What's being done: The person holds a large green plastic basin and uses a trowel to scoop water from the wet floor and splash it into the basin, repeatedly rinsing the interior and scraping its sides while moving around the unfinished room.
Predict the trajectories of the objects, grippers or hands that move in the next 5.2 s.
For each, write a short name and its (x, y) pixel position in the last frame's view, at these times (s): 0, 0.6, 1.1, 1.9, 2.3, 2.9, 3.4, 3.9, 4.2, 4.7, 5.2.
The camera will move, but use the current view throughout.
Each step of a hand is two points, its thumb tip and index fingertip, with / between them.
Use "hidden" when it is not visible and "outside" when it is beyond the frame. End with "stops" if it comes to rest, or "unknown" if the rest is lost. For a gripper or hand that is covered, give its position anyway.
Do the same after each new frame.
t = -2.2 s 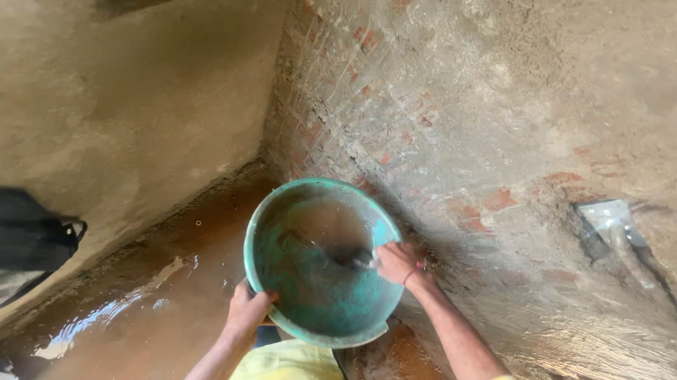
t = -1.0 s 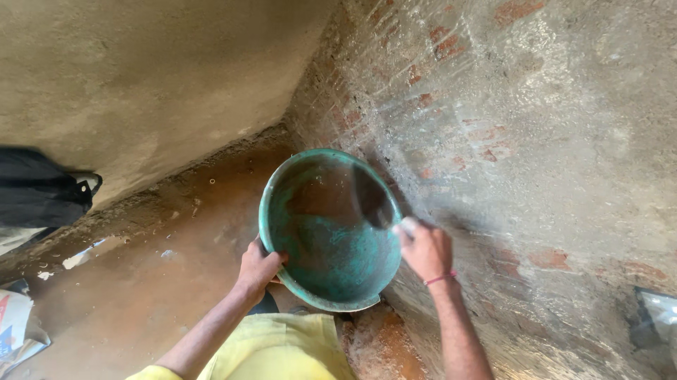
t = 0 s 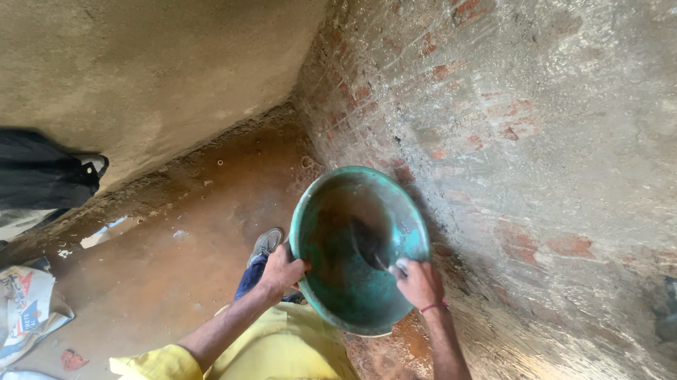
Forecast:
green plastic basin: (360, 250) (368, 273) (369, 296) (374, 316) (384, 340) (389, 346) (391, 354) (396, 378) (392, 366) (378, 341) (370, 330)
metal trowel with wooden handle: (370, 245) (404, 275) (411, 274) (442, 322) (379, 329) (402, 352) outside (394, 369) (450, 349) (379, 341) (382, 335)
left hand: (306, 264)/(305, 254) (317, 281)/(314, 261) (320, 296)/(309, 286) (324, 318)/(323, 305) (334, 337)/(332, 326) (342, 343)/(341, 331) (346, 351)/(345, 345) (352, 368)/(353, 354) (347, 364)/(348, 350) (331, 343)/(331, 337) (325, 332)/(324, 316)
right hand: (396, 263)/(400, 268) (414, 308)/(416, 305) (421, 309)/(424, 306) (440, 357)/(441, 355) (396, 351)/(397, 356) outside outside outside outside (393, 358)/(395, 363) (393, 364)/(393, 365)

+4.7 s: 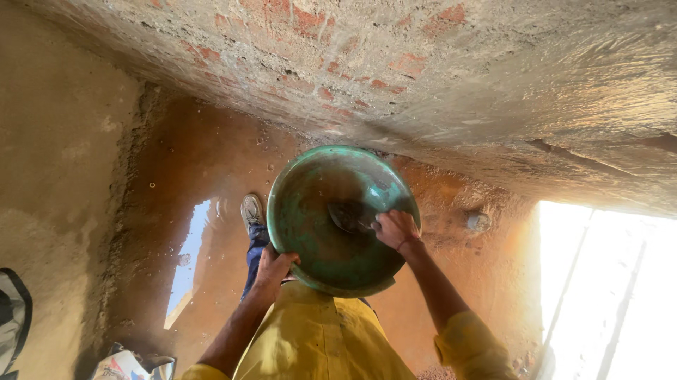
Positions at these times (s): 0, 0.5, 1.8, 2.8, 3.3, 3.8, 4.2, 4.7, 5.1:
green plastic basin: (343, 221) (330, 217) (181, 158) (83, 151) outside outside outside (49, 182) (178, 214)
metal trowel with wooden handle: (352, 218) (345, 213) (137, 68) (104, 85) outside (68, 80) outside (232, 106) (324, 127)
left hand: (295, 256)/(296, 250) (282, 252)/(279, 239) (163, 216)/(165, 208) (78, 213)/(89, 207) outside outside outside outside (16, 225)/(61, 212)
right hand: (374, 222)/(381, 225) (370, 228)/(374, 228) (179, 80)/(186, 72) (137, 78)/(150, 77) (11, 3)/(22, 2) (91, 18)/(102, 32) outside (298, 86)/(308, 89) (401, 167)/(403, 152)

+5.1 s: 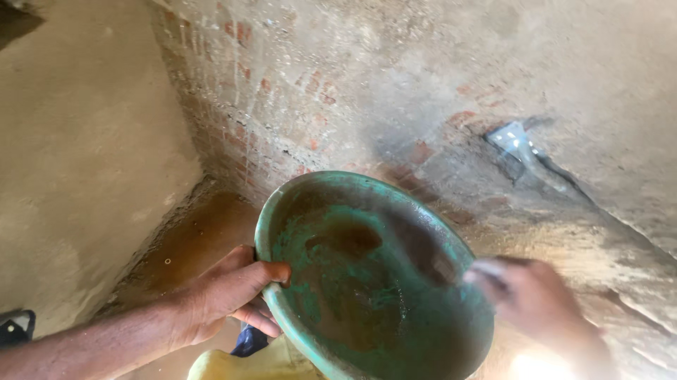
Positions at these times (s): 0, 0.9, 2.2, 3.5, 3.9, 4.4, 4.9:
green plastic basin: (374, 281) (412, 316) (233, 355) outside outside stops
metal trowel with wooden handle: (423, 251) (406, 307) (328, 302) (227, 288) (239, 270) (211, 314) (207, 332)
left hand: (295, 267)/(284, 266) (331, 292)/(319, 297) outside outside stops
right hand: (475, 283)/(472, 276) (460, 322)/(456, 319) (332, 324)/(338, 324) (241, 307)/(241, 304) (248, 288)/(249, 287) (233, 322)/(230, 318) (231, 331)/(227, 327)

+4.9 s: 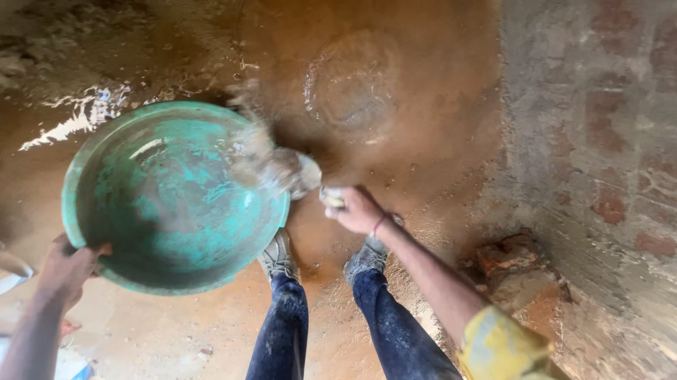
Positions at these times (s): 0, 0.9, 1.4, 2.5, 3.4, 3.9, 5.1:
metal trowel with wooden handle: (292, 175) (370, 107) (282, 172) (357, 115) (310, 156) (287, 169) (370, 105)
right hand: (330, 203)/(326, 190) (371, 155)/(372, 152) (324, 206)/(318, 198) (361, 161)/(360, 157) (340, 196)/(339, 179) (327, 201)/(324, 192) (369, 149)/(370, 144)

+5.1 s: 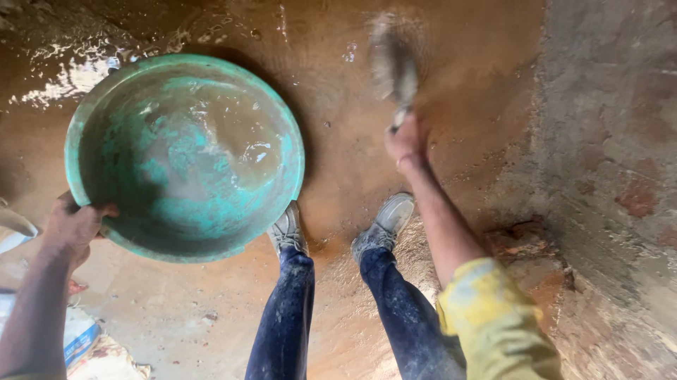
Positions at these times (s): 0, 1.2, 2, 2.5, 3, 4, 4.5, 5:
metal trowel with wooden handle: (398, 72) (445, 66) (349, 106) (451, 59) (406, 74) (330, 130) (433, 58) (421, 61)
right hand: (392, 120)/(393, 115) (423, 109)/(428, 101) (374, 149)/(372, 141) (428, 105)/(430, 103) (405, 125)/(406, 117) (360, 167)/(358, 161) (407, 117)/(409, 110) (406, 113)/(407, 112)

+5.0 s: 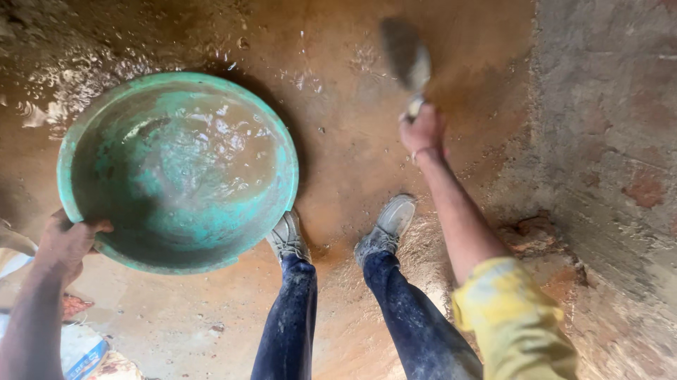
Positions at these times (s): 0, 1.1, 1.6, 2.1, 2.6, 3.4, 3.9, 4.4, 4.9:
green plastic basin: (178, 173) (176, 173) (176, 174) (176, 172) (175, 171) (208, 173) (286, 220) (538, 349) outside
metal trowel with wooden handle: (408, 60) (320, 134) (317, 137) (408, 66) (422, 58) (385, 145) (451, 247) outside outside
left hand: (112, 222)/(107, 207) (113, 223)/(109, 209) (114, 227)/(113, 200) (118, 226)/(113, 204) (114, 229)/(111, 209) (142, 232)/(136, 210) (217, 288)/(216, 261) outside/(448, 364) outside
right hand: (397, 112)/(398, 112) (351, 175)/(347, 163) (357, 169)/(351, 156) (403, 116)/(403, 110) (410, 110)/(411, 109) (396, 201)/(393, 187) (467, 314)/(476, 309) outside outside

